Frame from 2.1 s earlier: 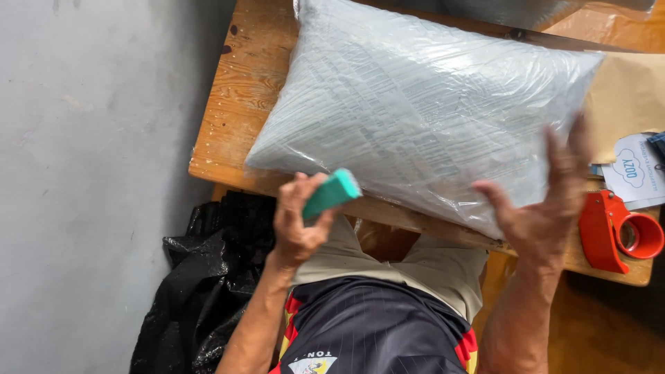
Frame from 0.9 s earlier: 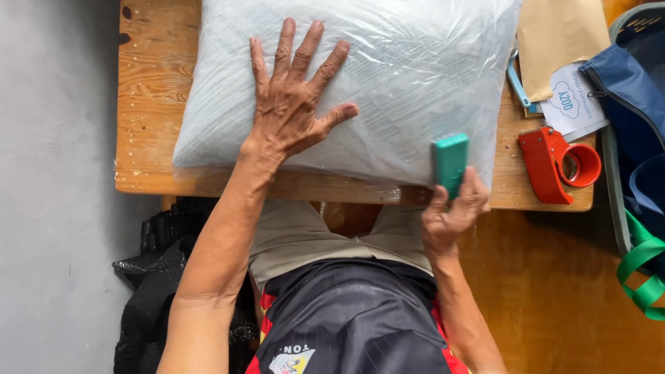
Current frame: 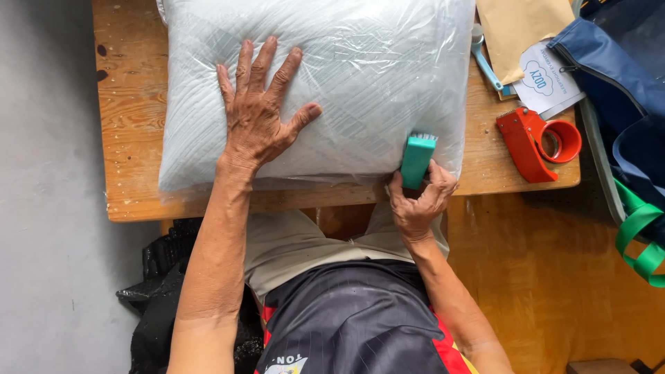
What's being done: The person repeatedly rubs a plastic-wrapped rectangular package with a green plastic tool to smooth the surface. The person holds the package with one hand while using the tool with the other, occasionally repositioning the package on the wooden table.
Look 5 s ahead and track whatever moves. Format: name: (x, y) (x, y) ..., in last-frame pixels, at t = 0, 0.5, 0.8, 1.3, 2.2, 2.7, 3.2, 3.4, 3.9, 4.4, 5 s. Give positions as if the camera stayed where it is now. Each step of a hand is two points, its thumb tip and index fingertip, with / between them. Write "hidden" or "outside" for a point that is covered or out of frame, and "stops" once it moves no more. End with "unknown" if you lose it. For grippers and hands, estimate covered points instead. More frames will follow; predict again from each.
plastic-wrapped white pillow: (317, 81) (321, 82) (320, 83) (321, 84) (287, 17) (327, 33) (318, 102) (328, 158) (307, 131) (301, 81) (293, 87)
green plastic brush: (418, 161) (456, 179) (419, 194) (527, 97) (620, 32) (45, 40) (616, 98) (556, 209) (481, 194) (529, 122) (419, 38)
left hand: (320, 108)/(299, 52) (319, 114)/(298, 57) (321, 115)/(297, 57) outside/(122, 1) (135, 76)/(82, 13) (181, 101)/(100, 43) (194, 172)/(150, 121) (167, 259)/(158, 193) (187, 200)/(175, 143) (161, 125)/(89, 62) (336, 141)/(280, 65)
right hand: (398, 170)/(431, 161) (436, 187)/(470, 182) (402, 197)/(434, 187) (535, 103)/(520, 81) (613, 41)/(650, 11) (68, 75)/(89, 40) (593, 130)/(644, 91) (545, 221)/(576, 201) (470, 204)/(491, 188) (515, 134)/(544, 114) (416, 54)/(439, 34)

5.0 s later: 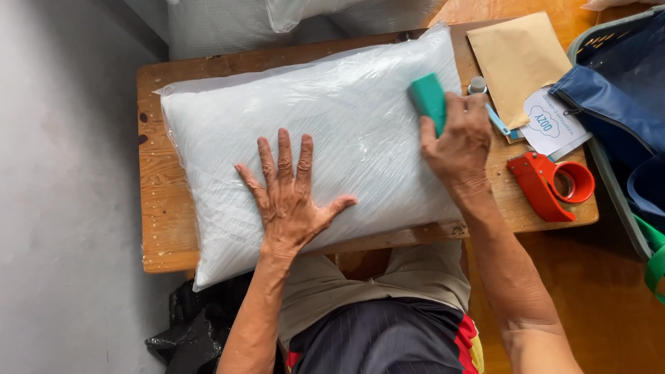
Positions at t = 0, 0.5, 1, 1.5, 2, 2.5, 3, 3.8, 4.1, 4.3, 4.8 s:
green plastic brush: (429, 104) (312, 135) (456, 90) (376, 56) (423, 40) (319, 65) (474, 14) (506, 152) (463, 56) (471, 142) (444, 171)
left hand: (358, 200)/(306, 138) (357, 205)/(304, 150) (361, 209)/(307, 150) (359, 151)/(287, 83) (362, 170)/(290, 115) (359, 177)/(287, 126) (359, 177)/(287, 124) (354, 172)/(289, 120) (352, 171)/(289, 122) (351, 166)/(289, 119) (353, 174)/(287, 124)
right hand: (427, 117)/(446, 100) (330, 147)/(308, 127) (456, 96)/(459, 92) (379, 73)/(385, 35) (423, 65)/(425, 47) (325, 69)/(327, 73) (479, 22)/outside (513, 169)/(518, 133) (466, 74)/(463, 38) (483, 156)/(466, 128) (445, 192)/(462, 152)

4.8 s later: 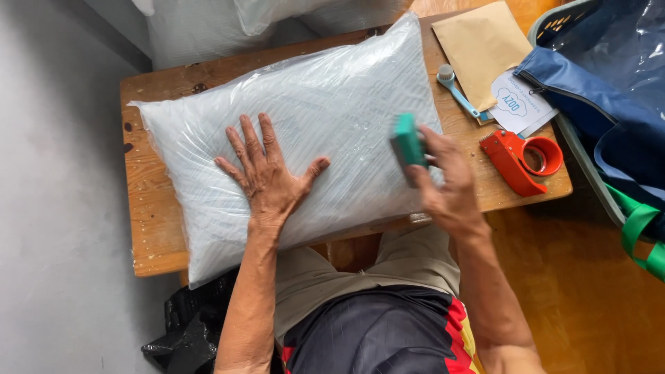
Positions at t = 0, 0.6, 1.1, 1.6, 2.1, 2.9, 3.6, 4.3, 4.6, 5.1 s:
green plastic brush: (408, 146) (378, 55) (407, 56) (382, 51) (396, 88) (433, 104) (384, 109) (387, 134) (323, 158) (440, 135)
left hand: (327, 160)/(259, 116) (334, 168)/(266, 123) (335, 161)/(267, 116) (337, 168)/(263, 117) (334, 168)/(264, 117) (325, 158)/(264, 114) (316, 187)/(271, 115) (308, 181)/(265, 114) (312, 182)/(267, 112) (316, 182)/(270, 111)
right hand: (412, 168)/(422, 126) (378, 76)/(377, 55) (408, 68)/(416, 46) (380, 65)/(390, 35) (392, 102)/(405, 78) (433, 101)/(434, 100) (378, 129)/(380, 88) (383, 146)/(396, 103) (323, 179)/(314, 142) (438, 142)/(433, 124)

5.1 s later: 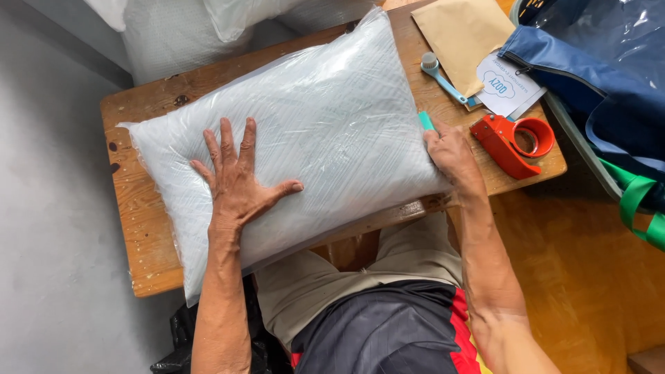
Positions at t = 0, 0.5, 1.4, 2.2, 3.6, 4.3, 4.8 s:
green plastic brush: (427, 126) (313, 175) (451, 123) (383, 156) (453, 136) (418, 160) (323, 211)
left hand: (305, 186)/(250, 118) (296, 195)/(246, 115) (303, 204)/(250, 116) (290, 192)/(256, 116) (298, 205)/(250, 114) (307, 233)/(274, 149) (302, 227)/(270, 143)
right hand: (426, 133)/(419, 115) (313, 197)/(302, 162) (452, 127)/(443, 105) (376, 173)/(399, 141) (458, 140)/(468, 123) (405, 175)/(418, 137) (322, 226)/(309, 212)

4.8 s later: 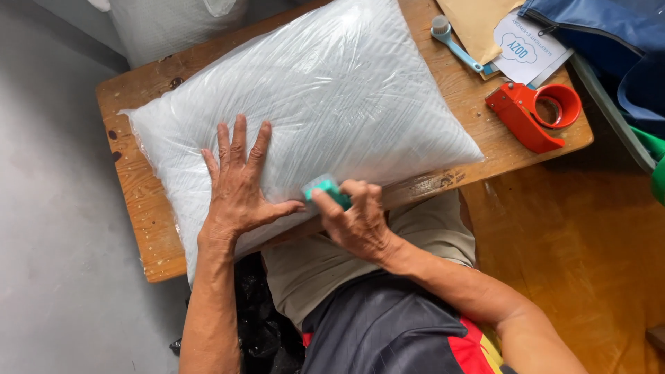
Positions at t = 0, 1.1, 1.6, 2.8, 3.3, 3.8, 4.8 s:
plastic-wrapped white pillow: (296, 130) (289, 135) (290, 133) (283, 138) (283, 138) (285, 130) (284, 137)
green plastic brush: (327, 194) (434, 125) (481, 126) (320, 163) (297, 132) (174, 149) (312, 135)
left hand: (306, 211)/(268, 123) (317, 217)/(277, 131) (318, 218)/(275, 136) (298, 211)/(228, 147) (320, 134)/(264, 100) (193, 151)/(151, 129) (326, 151)/(302, 107)
right hand: (328, 209)/(312, 195) (430, 132)/(446, 87) (483, 127)/(491, 94) (313, 181)/(335, 128) (361, 83)/(356, 56) (364, 103)/(370, 68) (376, 100)/(376, 72)

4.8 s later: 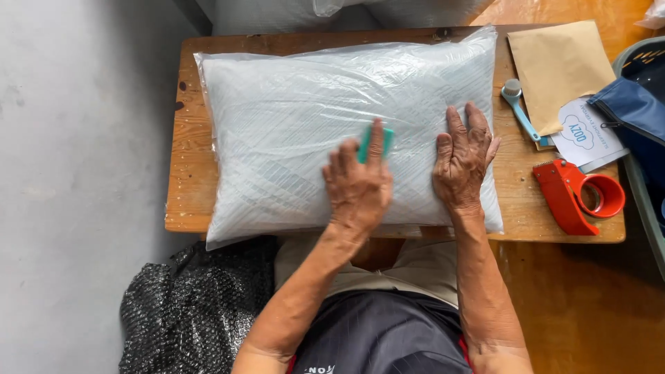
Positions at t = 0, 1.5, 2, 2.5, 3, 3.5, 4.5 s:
green plastic brush: (375, 146) (215, 168) (272, 166) (265, 173) (221, 168) (326, 149) (400, 186)
left hand: (380, 165)/(379, 119) (227, 171)/(199, 152) (288, 171)/(253, 140) (280, 181)/(250, 147) (227, 175)/(215, 155) (334, 163)/(319, 130) (409, 202)/(405, 172)

